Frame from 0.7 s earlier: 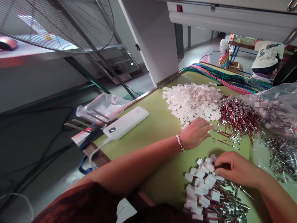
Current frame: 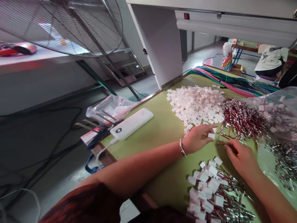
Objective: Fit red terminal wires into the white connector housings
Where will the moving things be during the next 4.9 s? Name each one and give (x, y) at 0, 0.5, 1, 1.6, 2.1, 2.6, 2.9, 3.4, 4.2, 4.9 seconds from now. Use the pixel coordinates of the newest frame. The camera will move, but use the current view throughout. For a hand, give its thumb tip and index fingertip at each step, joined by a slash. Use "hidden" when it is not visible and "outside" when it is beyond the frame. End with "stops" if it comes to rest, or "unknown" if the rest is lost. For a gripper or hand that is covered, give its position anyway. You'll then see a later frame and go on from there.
white connector housing: (211, 136) (213, 140) (216, 145) (217, 144) (216, 150) (218, 160) (218, 160) (218, 160) (218, 160) hidden
red terminal wire: (225, 144) (222, 145) (221, 148) (224, 146) (221, 149) (228, 171) (228, 171) (228, 171) hidden hidden
white connector housing: (215, 129) (215, 129) (215, 129) (215, 129) (215, 129) (212, 134) (210, 137) (213, 136) (216, 146) (212, 156)
red terminal wire: hidden hidden hidden hidden hidden (224, 144) (227, 143) (226, 145) (221, 149) (225, 166)
left hand: (212, 139)/(217, 126) (214, 145)/(217, 133) (217, 148)/(218, 145) (219, 148)/(224, 142) (219, 153)/(220, 149) (209, 135)/(213, 134) (210, 138)/(211, 136) (213, 138)/(217, 135) (217, 149)/(220, 147) (205, 130)/(206, 131)
right hand: (226, 146)/(225, 146) (225, 149)/(220, 148) (223, 151)/(223, 156) (227, 149)/(225, 153) (224, 151)/(223, 156) (229, 145)/(228, 147) (229, 145)/(228, 147) (227, 146)/(225, 152) (221, 151)/(223, 160) (229, 140)/(227, 139)

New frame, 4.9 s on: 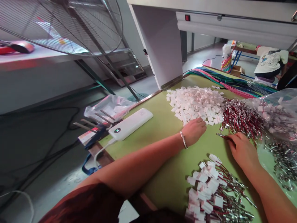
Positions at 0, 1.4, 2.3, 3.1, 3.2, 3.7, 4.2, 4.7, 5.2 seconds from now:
white connector housing: hidden (211, 140) (213, 142) (213, 147) (215, 147) (216, 152) (209, 158) stops
red terminal wire: (225, 137) (220, 148) (221, 149) (222, 149) (223, 149) (220, 152) hidden hidden hidden
white connector housing: hidden hidden hidden hidden hidden hidden hidden (209, 134) (212, 139)
left hand: (205, 130)/(206, 131) (215, 136)/(212, 137) (217, 138)/(212, 140) (219, 142)/(213, 145) (220, 145)/(214, 145) (221, 149)/(215, 148) (207, 133)/(209, 133) (209, 135)/(211, 133) (214, 145)/(215, 139)
right hand: (229, 140)/(227, 140) (222, 150)/(219, 153) (224, 151)/(224, 157) (225, 151)/(225, 158) (224, 151)/(226, 160) (221, 154)/(221, 160) (228, 143)/(228, 145) (225, 143)/(226, 145) (226, 146)/(223, 146)

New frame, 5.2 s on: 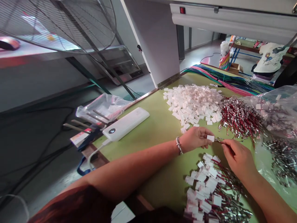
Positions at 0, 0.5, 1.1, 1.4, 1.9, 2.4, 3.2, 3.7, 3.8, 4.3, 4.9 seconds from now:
white connector housing: (211, 138) (212, 141) (214, 148) (215, 149) (211, 152) (211, 152) (211, 152) hidden hidden hidden hidden
red terminal wire: (221, 142) (222, 143) (219, 148) (221, 148) hidden hidden hidden hidden hidden hidden hidden
white connector housing: hidden hidden hidden hidden hidden hidden (212, 138) (214, 145) (215, 146) (211, 152) (211, 152)
red terminal wire: hidden hidden hidden hidden (222, 142) (224, 140) (219, 145) (217, 149) (218, 149) (221, 160) hidden
left hand: (212, 144)/(213, 138) (214, 146)/(215, 141) (215, 153)/(219, 150) (216, 152)/(221, 149) (197, 129)/(195, 130) (203, 132)/(208, 129) (214, 137)/(212, 137) (219, 146)/(213, 144) (219, 146)/(214, 146) (188, 146)/(183, 135) (205, 141)/(206, 138)
right hand: (224, 146)/(222, 145) (226, 146)/(224, 147) (223, 150)/(220, 154) (223, 150)/(220, 153) (226, 145)/(223, 148) (228, 142)/(226, 145) (221, 148)/(219, 150) (220, 151)/(218, 156) (220, 152)/(218, 157) (223, 154)/(221, 157) (228, 141)/(228, 143)

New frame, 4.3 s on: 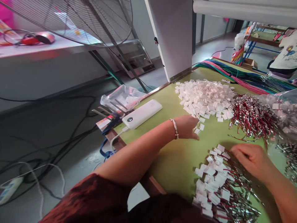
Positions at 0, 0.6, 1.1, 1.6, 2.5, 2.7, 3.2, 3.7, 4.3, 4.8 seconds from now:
white connector housing: hidden (212, 132) (218, 134) (222, 138) (226, 139) (227, 150) hidden hidden hidden hidden
red terminal wire: (241, 139) (237, 138) (230, 153) (229, 160) (229, 156) (233, 160) hidden hidden hidden hidden
pile of wired connectors: (221, 187) (221, 187) (221, 187) (221, 187) (221, 187) (221, 187) (222, 195) (225, 206) (226, 189) (226, 189)
red terminal wire: hidden hidden hidden hidden hidden hidden hidden hidden (235, 137) (242, 145)
left hand: (197, 140)/(193, 129) (215, 137)/(215, 134) (224, 129)/(221, 132) (224, 138)/(225, 134) (230, 140)/(227, 138) (221, 127)/(226, 125) (232, 162)/(237, 157) (256, 198)/(252, 203) (233, 137)/(234, 143) (245, 148)/(242, 149)
right hand: (233, 151)/(231, 154) (238, 139)/(238, 141) (232, 144)/(230, 148) (226, 148)/(232, 160) (230, 144)/(229, 151) (229, 154)/(227, 159) (230, 165)/(234, 170) (250, 189)/(250, 204) (249, 140)/(244, 143) (231, 160)/(225, 154)

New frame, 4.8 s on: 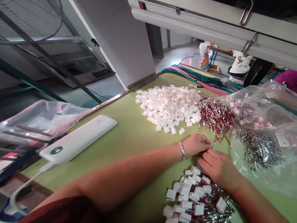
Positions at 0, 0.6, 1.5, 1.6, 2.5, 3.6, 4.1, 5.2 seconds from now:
red terminal wire: (211, 144) (210, 142) (206, 136) (206, 137) (215, 141) (217, 149) (210, 156) (210, 156)
left hand: (213, 147)/(211, 148) (210, 144)/(212, 145) (207, 136)/(206, 141) (207, 135)/(205, 140) (214, 140)/(213, 145) (215, 149)/(214, 150) (207, 138)/(205, 141) (215, 144)/(214, 150)
right hand: (202, 163)/(196, 158) (228, 137)/(227, 134) (219, 143)/(215, 142) (218, 143)/(214, 142) (240, 140)/(240, 141) (220, 149)/(220, 156) (247, 143)/(248, 148) (222, 148)/(221, 150)

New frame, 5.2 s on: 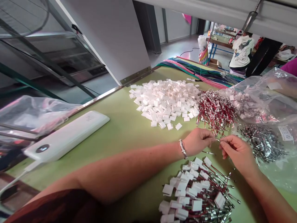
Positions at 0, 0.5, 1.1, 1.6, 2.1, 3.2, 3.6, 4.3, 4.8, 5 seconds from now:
red terminal wire: (216, 139) (214, 147) (212, 146) (209, 145) (209, 145) (209, 145) (209, 145) hidden hidden hidden
red terminal wire: hidden hidden hidden (210, 132) (216, 139) (211, 144) (211, 144) hidden hidden hidden
red terminal wire: hidden hidden hidden hidden hidden hidden hidden (216, 137) (215, 147) (213, 145)
left hand: (214, 139)/(212, 145) (215, 148)/(208, 149) (221, 142)/(215, 150) (210, 129)/(211, 134) (214, 139)/(215, 144) (215, 136)/(223, 132) (206, 135)/(212, 133) (213, 137)/(212, 141) (209, 145)/(208, 147) (213, 145)/(207, 143)
right hand: (221, 143)/(220, 145) (231, 134)/(230, 135) (210, 156)/(203, 153) (239, 136)/(239, 138) (220, 143)/(217, 142) (222, 135)/(222, 134) (233, 134)/(231, 136) (220, 141)/(218, 142) (218, 148)/(218, 155) (226, 134)/(224, 138)

